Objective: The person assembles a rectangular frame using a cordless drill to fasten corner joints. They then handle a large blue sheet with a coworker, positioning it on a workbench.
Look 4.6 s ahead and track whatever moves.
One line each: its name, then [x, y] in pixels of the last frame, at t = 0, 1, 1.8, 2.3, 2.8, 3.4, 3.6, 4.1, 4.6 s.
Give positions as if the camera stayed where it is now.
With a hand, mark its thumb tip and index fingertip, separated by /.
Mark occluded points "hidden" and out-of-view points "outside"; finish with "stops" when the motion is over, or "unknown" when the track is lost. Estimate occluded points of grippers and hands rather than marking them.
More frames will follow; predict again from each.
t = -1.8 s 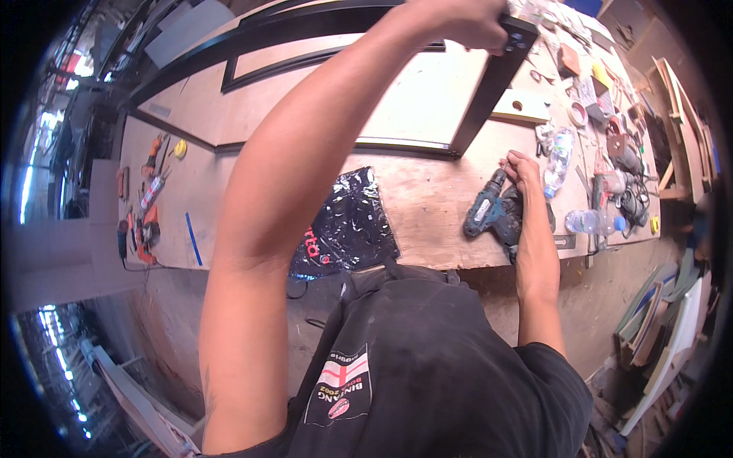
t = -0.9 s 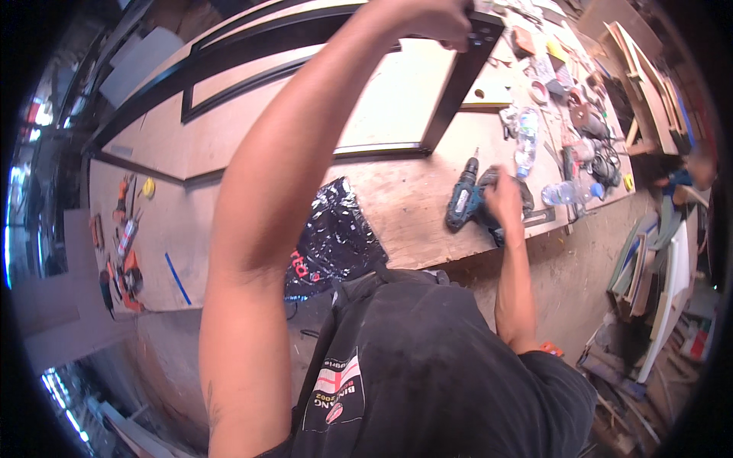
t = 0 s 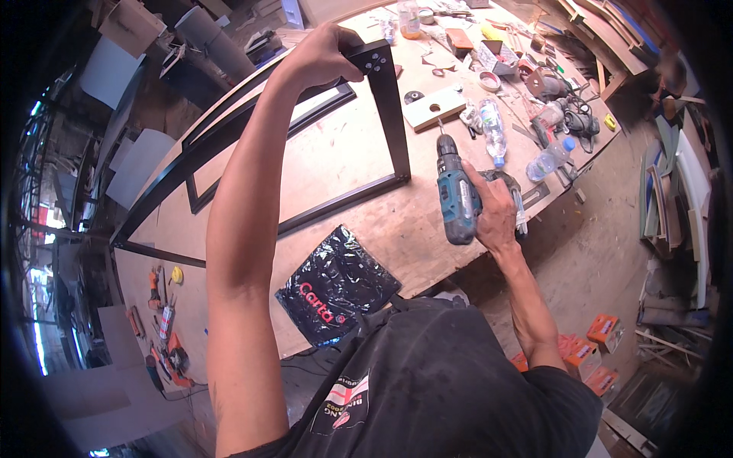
teal cordless drill: [458, 197] [410, 160] [402, 159] [414, 166] [452, 210] stops
left hand: [355, 76]/[357, 60] [354, 77]/[359, 58] [358, 80]/[360, 56] [354, 79]/[357, 62] [376, 57]/[364, 54] [387, 57]/[372, 62] [386, 58]/[367, 61] [373, 56]/[368, 48] [359, 76]/[363, 58]
right hand: [471, 202]/[467, 162] [411, 164]/[419, 105] [402, 162]/[407, 101] [416, 170]/[422, 114] [470, 213]/[447, 186] [407, 226]/[408, 222] [402, 231]/[404, 230] [403, 237]/[403, 232] [399, 246]/[399, 244]

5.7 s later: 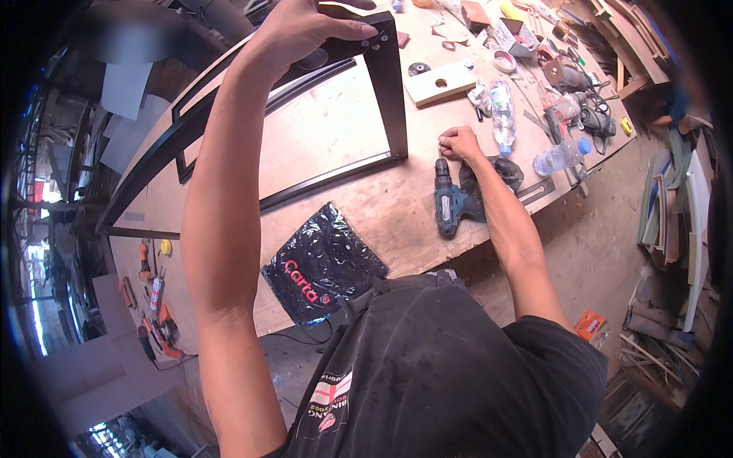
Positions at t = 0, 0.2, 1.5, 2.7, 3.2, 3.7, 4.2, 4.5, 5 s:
teal cordless drill: [450, 204] [450, 204] [451, 206] [423, 182] [416, 166] [412, 162] [411, 161] [412, 158] [411, 154]
left hand: [373, 32]/[368, 12] [368, 31]/[360, 13] [364, 57]/[356, 39] [376, 67]/[358, 46] stops
right hand: [439, 137]/[440, 139] [436, 140]/[437, 145] [463, 213]/[455, 178] [411, 180]/[453, 107] [400, 177]/[447, 96] [398, 169]/[439, 92] [395, 165]/[439, 87] stops

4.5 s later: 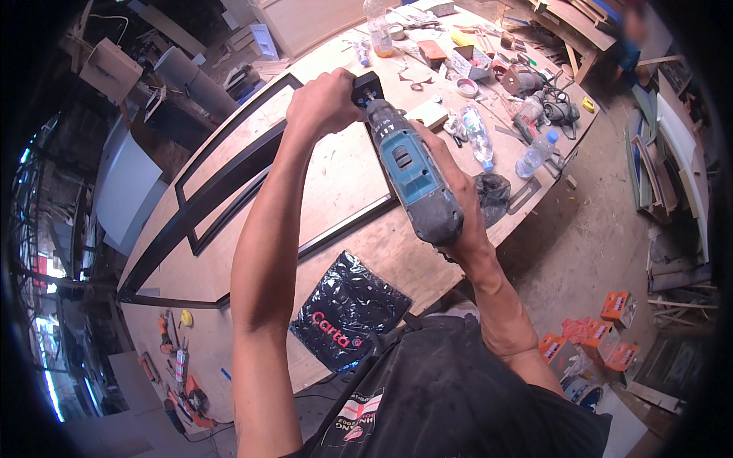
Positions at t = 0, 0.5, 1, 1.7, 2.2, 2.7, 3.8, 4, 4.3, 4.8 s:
large black rectangular frame: [266, 189] [266, 189] [267, 191] [265, 189] [270, 196] [275, 189] [279, 185] stops
teal cordless drill: [415, 175] [412, 174] [409, 176] [429, 199] [453, 224] stops
left hand: [363, 116]/[346, 98] [362, 116]/[346, 98] [362, 116]/[345, 98] [365, 121]/[348, 105] [367, 92]/[351, 92] [360, 105]/[347, 93] [358, 110]/[345, 105] [362, 112]/[344, 110] [366, 116]/[338, 107] [370, 84]/[351, 90]
right hand: [403, 188]/[418, 120] [404, 186]/[418, 119] [407, 184]/[413, 121] [431, 202]/[436, 147] [474, 228]/[448, 202] [388, 225]/[390, 223] [430, 171]/[429, 169] [430, 175]/[430, 172] [429, 177]/[429, 173] [473, 229]/[459, 206]

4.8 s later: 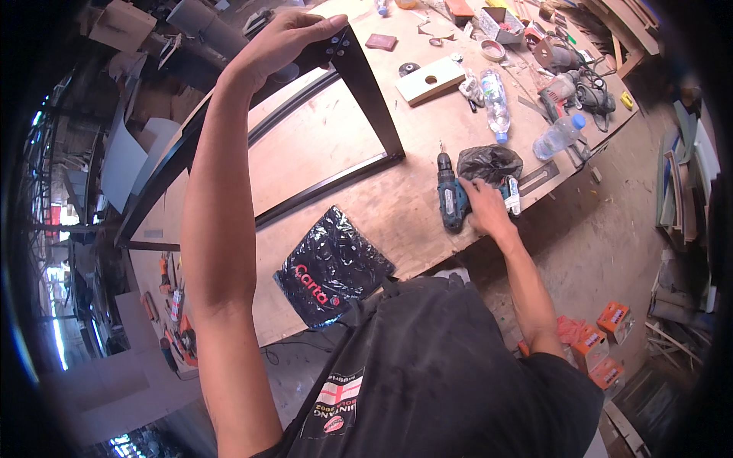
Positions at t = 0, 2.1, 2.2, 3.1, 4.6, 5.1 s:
large black rectangular frame: [252, 137] [248, 154] [248, 154] [280, 213] [351, 270] [352, 274]
teal cordless drill: [454, 197] [396, 143] [392, 144] [454, 187] stops
left hand: [350, 31]/[338, 38] [363, 28]/[343, 37] [363, 27]/[344, 38] [201, 273]/[200, 257] [317, 356]/[317, 348] [318, 356]/[319, 348]
right hand: [475, 203]/[463, 175] [379, 148]/[394, 94] [379, 150]/[394, 95] [475, 195]/[452, 163] [430, 251]/[432, 251] [426, 259]/[431, 248]

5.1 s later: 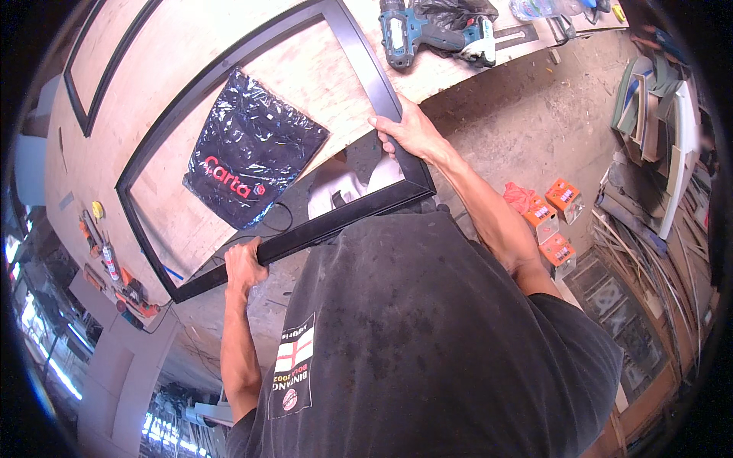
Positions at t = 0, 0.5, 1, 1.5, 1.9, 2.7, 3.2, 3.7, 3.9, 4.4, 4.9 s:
large black rectangular frame: [273, 155] [235, 150] [210, 173] [194, 194] [192, 187] [176, 197] [185, 183] [178, 197] [183, 198] [191, 180] [193, 168]
black plastic Carta bag: [253, 149] [253, 149] [253, 149] [226, 154] [133, 133] [242, 200] [260, 213] [148, 243] [147, 247] [140, 250] [132, 244]
left hand: [259, 262]/[257, 252] [265, 253]/[262, 241] [271, 228]/[262, 214] [278, 217]/[268, 202] [272, 186]/[271, 179] [224, 279]/[227, 277] [202, 263]/[209, 253] [210, 271]/[214, 266] [206, 268]/[211, 262] [211, 261]/[213, 260] [214, 265]/[214, 266]
right hand: [370, 119]/[374, 105] [365, 115]/[371, 96] [348, 79]/[363, 48] [254, 97]/[252, 77] [179, 24]/outside [298, 118]/[300, 75] [340, 138]/[360, 94] [138, 220]/[138, 187] [137, 216]/[134, 189] [149, 218]/[142, 196] [135, 205]/[134, 183]

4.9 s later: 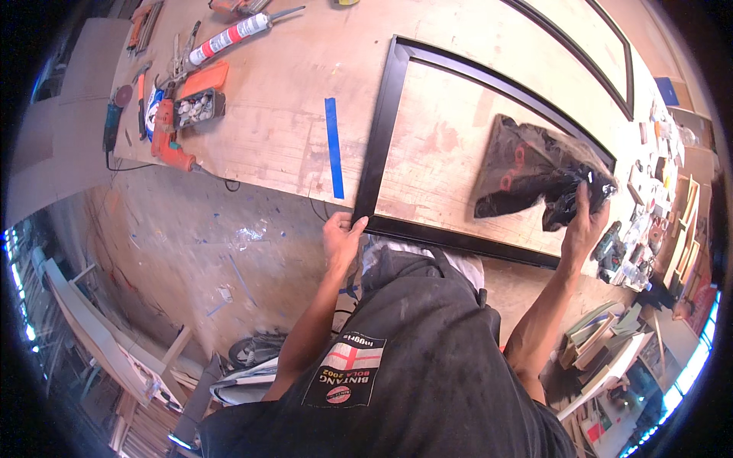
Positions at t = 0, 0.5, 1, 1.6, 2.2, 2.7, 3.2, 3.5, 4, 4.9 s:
large black rectangular frame: [493, 155] [491, 161] [488, 169] [514, 161] [514, 161] [514, 161] [514, 161] hidden hidden hidden
black plastic Carta bag: [541, 174] [499, 165] [495, 170] [510, 187] [581, 377] [565, 345] [604, 344] [615, 342] [637, 333] [653, 315]
left hand: [366, 219]/[355, 217] [405, 156]/[391, 116] [408, 93]/[401, 57] [479, 155]/[465, 118] [578, 355]/[590, 338] [589, 334]/[579, 337] [619, 330]/[613, 331] [623, 333]/[622, 331] [641, 322]/[641, 320] [656, 305]/[657, 303]
right hand: [584, 186]/[587, 174] [533, 204]/[562, 205] [526, 204]/[546, 216] [542, 220]/[545, 208] [594, 389]/[600, 375] [555, 357]/[556, 348] [594, 358]/[594, 355] [606, 356]/[606, 353] [630, 343]/[631, 341] [648, 326]/[648, 326]

